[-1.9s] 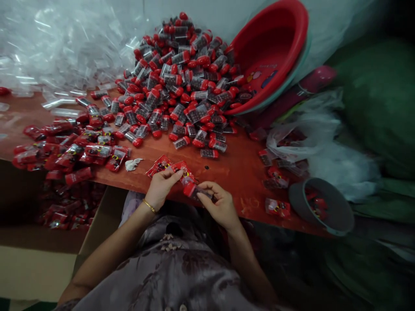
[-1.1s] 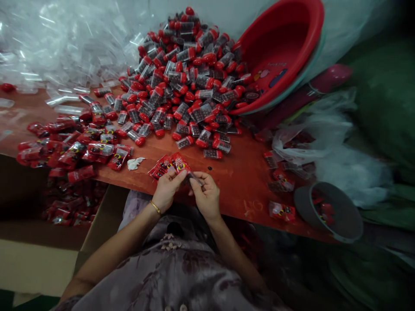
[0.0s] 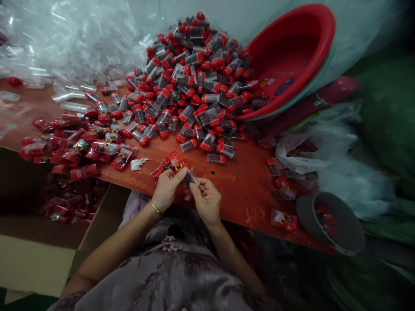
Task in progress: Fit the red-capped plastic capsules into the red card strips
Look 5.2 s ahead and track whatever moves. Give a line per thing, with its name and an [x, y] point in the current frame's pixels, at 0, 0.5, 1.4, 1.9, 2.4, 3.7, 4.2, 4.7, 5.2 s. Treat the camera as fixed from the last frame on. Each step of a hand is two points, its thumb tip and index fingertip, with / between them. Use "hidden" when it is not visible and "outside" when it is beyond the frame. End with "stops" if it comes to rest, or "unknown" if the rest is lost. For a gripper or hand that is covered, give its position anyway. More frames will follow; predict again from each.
red-capped capsule: [188, 174] [189, 176] [172, 168] hidden hidden hidden hidden hidden hidden
red printed card sleeve: [180, 164] [180, 166] [166, 165] hidden hidden hidden hidden hidden hidden
bunch of packaged red capsules: [75, 143] [75, 143] [75, 143] [63, 143] [36, 165] [72, 205] stops
left hand: [188, 168]/[187, 171] [193, 168]/[193, 169] [150, 164]/[154, 164] [101, 139]/[103, 134] [24, 162]/[30, 164] [174, 168]/[170, 160] [172, 167]/[172, 163] [177, 169]/[179, 163] [181, 174]/[177, 171]
right hand: [190, 183]/[191, 182] [190, 186]/[192, 185] [172, 173]/[176, 173] [106, 156]/[118, 138] [55, 187]/[58, 164] [205, 171]/[207, 161] [183, 153]/[179, 144] [180, 170]/[179, 174] [180, 172]/[176, 181]

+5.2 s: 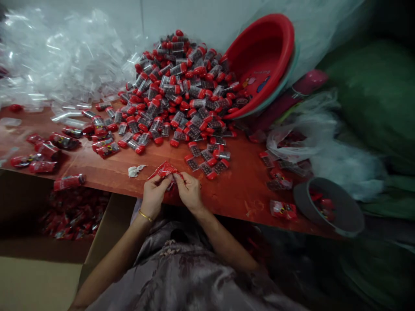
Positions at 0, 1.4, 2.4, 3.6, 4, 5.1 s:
red-capped capsule: hidden [196, 196] [192, 193] [188, 184] [185, 180] [89, 166]
red printed card sleeve: [169, 172] [181, 185] [180, 184] [180, 172] [175, 170] [82, 170]
left hand: [175, 176]/[173, 174] [182, 175]/[180, 182] [179, 173]/[178, 178] [189, 178]/[186, 183] [186, 175]/[185, 177] [166, 171]/[161, 164]
right hand: [175, 174]/[173, 183] [192, 199]/[189, 198] [196, 201]/[189, 189] [190, 188]/[186, 176] [191, 190]/[186, 184] [206, 182]/[206, 173]

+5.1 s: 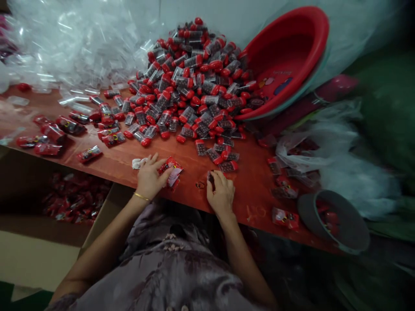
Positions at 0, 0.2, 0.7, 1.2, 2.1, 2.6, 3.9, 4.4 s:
red-capped capsule: [211, 179] [211, 179] [219, 175] [219, 175] [217, 193] [204, 197] [194, 182] [190, 183]
red printed card sleeve: hidden hidden [179, 164] [184, 168] [189, 174] [193, 180] [184, 172] [181, 173]
left hand: [170, 166]/[166, 159] [171, 168]/[170, 166] [180, 172]/[180, 162] [186, 170]/[180, 173] [189, 171]/[186, 174] [194, 178]/[192, 179] [194, 178]/[192, 182] [196, 178]/[194, 182]
right hand: [209, 181]/[210, 172] [207, 182]/[210, 173] [185, 169]/[181, 169] [196, 170]/[192, 168] [215, 194]/[210, 189] [205, 193]/[198, 193] [191, 187]/[189, 185] [189, 188]/[186, 187]

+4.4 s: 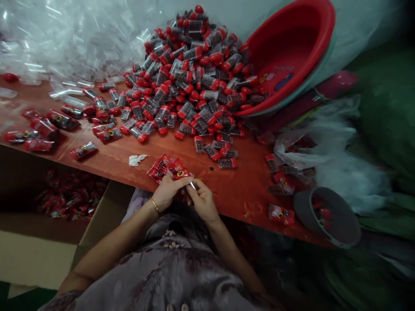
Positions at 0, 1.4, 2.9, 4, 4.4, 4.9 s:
red-capped capsule: [189, 181] [79, 146] stops
red printed card sleeve: [179, 171] [70, 146] stops
red-capped capsule: [227, 163] [214, 172] [221, 171] [223, 176] [210, 192] [203, 190]
red printed card sleeve: hidden hidden [183, 163] [188, 168] [191, 172] [191, 176]
left hand: [195, 176]/[193, 180] [163, 161]/[160, 156] [191, 168]/[189, 168] [190, 164]/[185, 171] [192, 168]/[189, 173] [193, 172]/[192, 173]
right hand: [187, 185]/[184, 184] [212, 173]/[217, 165] [192, 169]/[187, 178] [219, 179]/[225, 172] [220, 189]/[210, 187] [212, 188]/[202, 186]

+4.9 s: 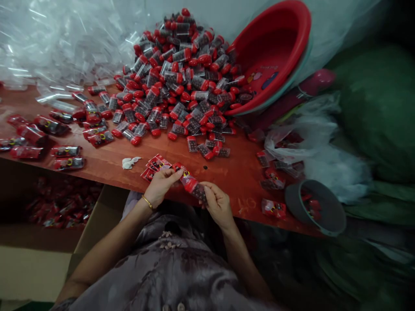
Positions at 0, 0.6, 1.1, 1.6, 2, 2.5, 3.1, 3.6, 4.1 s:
red-capped capsule: [196, 189] [191, 182] [183, 179] [137, 159] [94, 152] stops
red printed card sleeve: [184, 176] [182, 170] [174, 166] [129, 157] [86, 156] stops
red-capped capsule: hidden hidden hidden [200, 149] [204, 168] [205, 170] [206, 169] [208, 169] [212, 169]
left hand: [186, 172]/[185, 173] [192, 176]/[189, 178] [188, 171]/[188, 173] [139, 154]/[146, 158] [155, 169]/[148, 158] [165, 167]/[160, 152] [154, 154]/[152, 149] [170, 153]/[169, 151] [178, 166]/[174, 163]
right hand: [205, 187]/[196, 186] [200, 185]/[193, 180] [191, 184]/[189, 184] [186, 158]/[192, 152] [205, 173]/[204, 163] [203, 174]/[205, 165] [203, 173]/[204, 164] [205, 173]/[208, 165] [185, 162]/[182, 171]

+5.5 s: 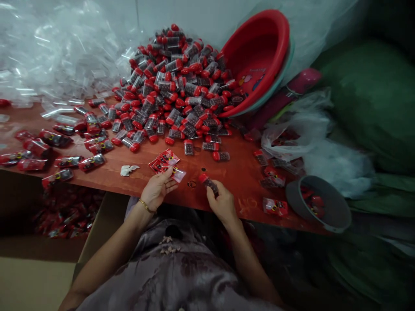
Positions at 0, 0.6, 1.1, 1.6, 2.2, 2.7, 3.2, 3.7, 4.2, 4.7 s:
red-capped capsule: [209, 183] [194, 190] [186, 184] [174, 176] [173, 174] [166, 176] [70, 158] stops
red printed card sleeve: [175, 172] [181, 180] [173, 176] [164, 167] [164, 164] [158, 169] [62, 155] stops
red-capped capsule: [221, 156] [221, 156] [221, 156] [221, 156] [221, 156] [221, 156] [208, 168] [208, 172] [213, 171] [212, 172]
left hand: [176, 166]/[175, 172] [185, 176]/[182, 176] [188, 177]/[188, 177] [184, 176]/[187, 175] [174, 169]/[179, 171] [165, 171]/[168, 176] [121, 150]/[125, 149] [170, 157]/[171, 157] [176, 164]/[175, 164] [173, 160]/[171, 164]
right hand: [208, 188]/[206, 183] [198, 193]/[194, 193] [186, 188]/[182, 188] [178, 185]/[179, 186] [176, 184]/[176, 185] [169, 175]/[175, 181] [204, 169]/[211, 160] [204, 172]/[209, 164] [185, 163]/[182, 169] [212, 176]/[209, 161]

